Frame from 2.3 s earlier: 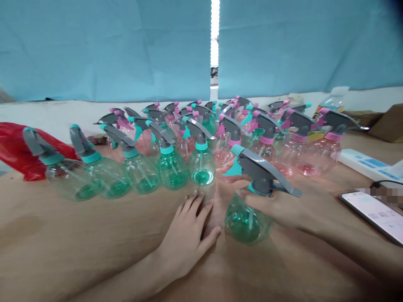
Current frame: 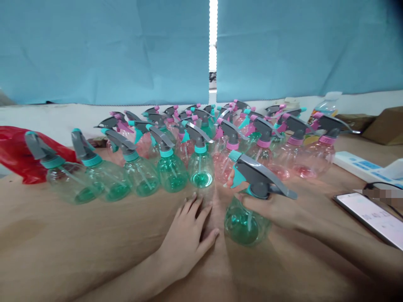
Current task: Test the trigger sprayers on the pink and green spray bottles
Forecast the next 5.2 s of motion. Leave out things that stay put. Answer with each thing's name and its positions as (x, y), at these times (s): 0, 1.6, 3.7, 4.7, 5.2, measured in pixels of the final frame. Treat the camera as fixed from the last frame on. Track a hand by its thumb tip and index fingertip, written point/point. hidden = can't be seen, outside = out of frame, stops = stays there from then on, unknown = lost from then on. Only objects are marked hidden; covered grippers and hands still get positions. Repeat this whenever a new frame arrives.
green spray bottle with grey and teal trigger: (250, 206) outside (18, 184) stops
green spray bottle with grey and teal trigger: (65, 173) (65, 173) (62, 284) (227, 222) (234, 215)
left hand: (215, 230)/(213, 206) (18, 284)/outside unknown
right hand: (239, 194)/(236, 196) outside/(10, 203) outside/(87, 242) (210, 196)/(203, 186) (217, 187)/(223, 193)

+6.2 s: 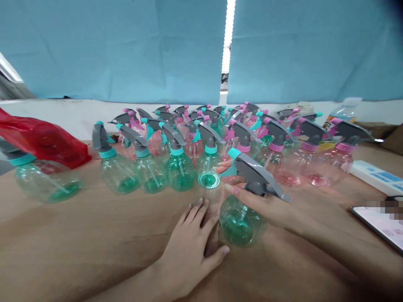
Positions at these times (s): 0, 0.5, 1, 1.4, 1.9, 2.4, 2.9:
right hand: (226, 188)/(219, 169) (229, 189)/(220, 170) (230, 192)/(217, 171) (236, 193)/(227, 183) (240, 192)/(246, 196) (237, 188)/(220, 171) (232, 191)/(218, 162)

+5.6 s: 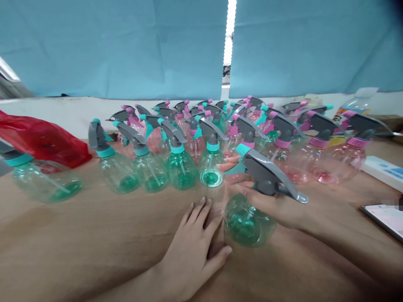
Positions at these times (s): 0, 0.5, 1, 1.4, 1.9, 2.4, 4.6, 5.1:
right hand: (237, 188)/(223, 167) (235, 187)/(219, 164) (238, 188)/(221, 166) (241, 192)/(224, 170) (245, 196)/(241, 188) (239, 192)/(222, 167) unknown

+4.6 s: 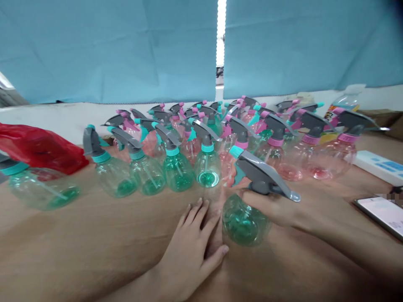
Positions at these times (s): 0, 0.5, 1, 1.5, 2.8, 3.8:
green spray bottle with grey and teal trigger: hidden (247, 205) (227, 214) (153, 252) (71, 195) (70, 177)
green spray bottle with grey and teal trigger: (110, 168) (110, 168) (110, 168) (110, 168) (112, 180) (103, 218)
left hand: (224, 248)/(221, 215) (223, 249)/(220, 212) (224, 255)/(213, 208) (168, 287)/(150, 232) (72, 205)/(56, 190) (87, 245)/(75, 212)

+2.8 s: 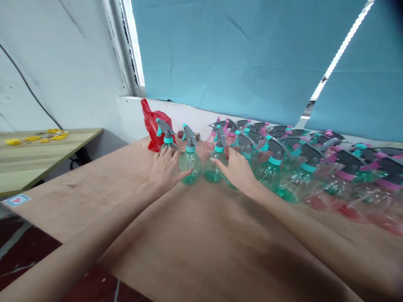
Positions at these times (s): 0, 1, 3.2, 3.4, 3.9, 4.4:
green spray bottle with grey and teal trigger: (190, 161) (193, 148) stops
green spray bottle with grey and teal trigger: (217, 160) (224, 184) hidden (398, 225) (401, 223) (401, 222)
left hand: (192, 168)/(184, 154) (219, 197)/(209, 173) (336, 269)/(317, 224) (336, 269)/(320, 225) (338, 268)/(322, 224) (340, 269)/(322, 225)
right hand: (215, 159)/(224, 152) (223, 180)/(226, 168) unknown

